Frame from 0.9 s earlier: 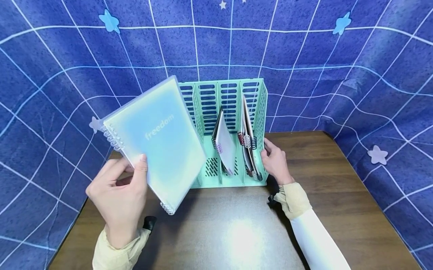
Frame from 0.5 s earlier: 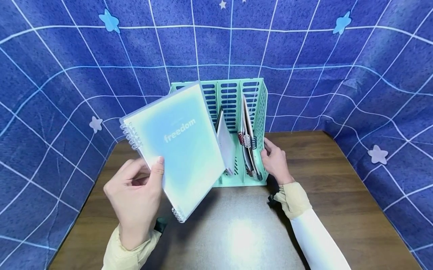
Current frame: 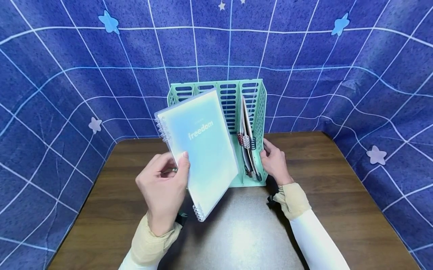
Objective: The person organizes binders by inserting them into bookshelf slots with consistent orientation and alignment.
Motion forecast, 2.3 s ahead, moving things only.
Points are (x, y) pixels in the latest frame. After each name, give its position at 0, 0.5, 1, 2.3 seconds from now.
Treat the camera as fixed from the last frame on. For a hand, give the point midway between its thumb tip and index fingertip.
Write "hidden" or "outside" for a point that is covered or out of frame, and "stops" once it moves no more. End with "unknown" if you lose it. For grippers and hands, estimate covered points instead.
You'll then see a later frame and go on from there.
light blue "freedom" ring binder notebook: (201, 151) (216, 148) (222, 144) (224, 141)
left hand: (180, 158) (200, 151) (210, 150) (216, 158)

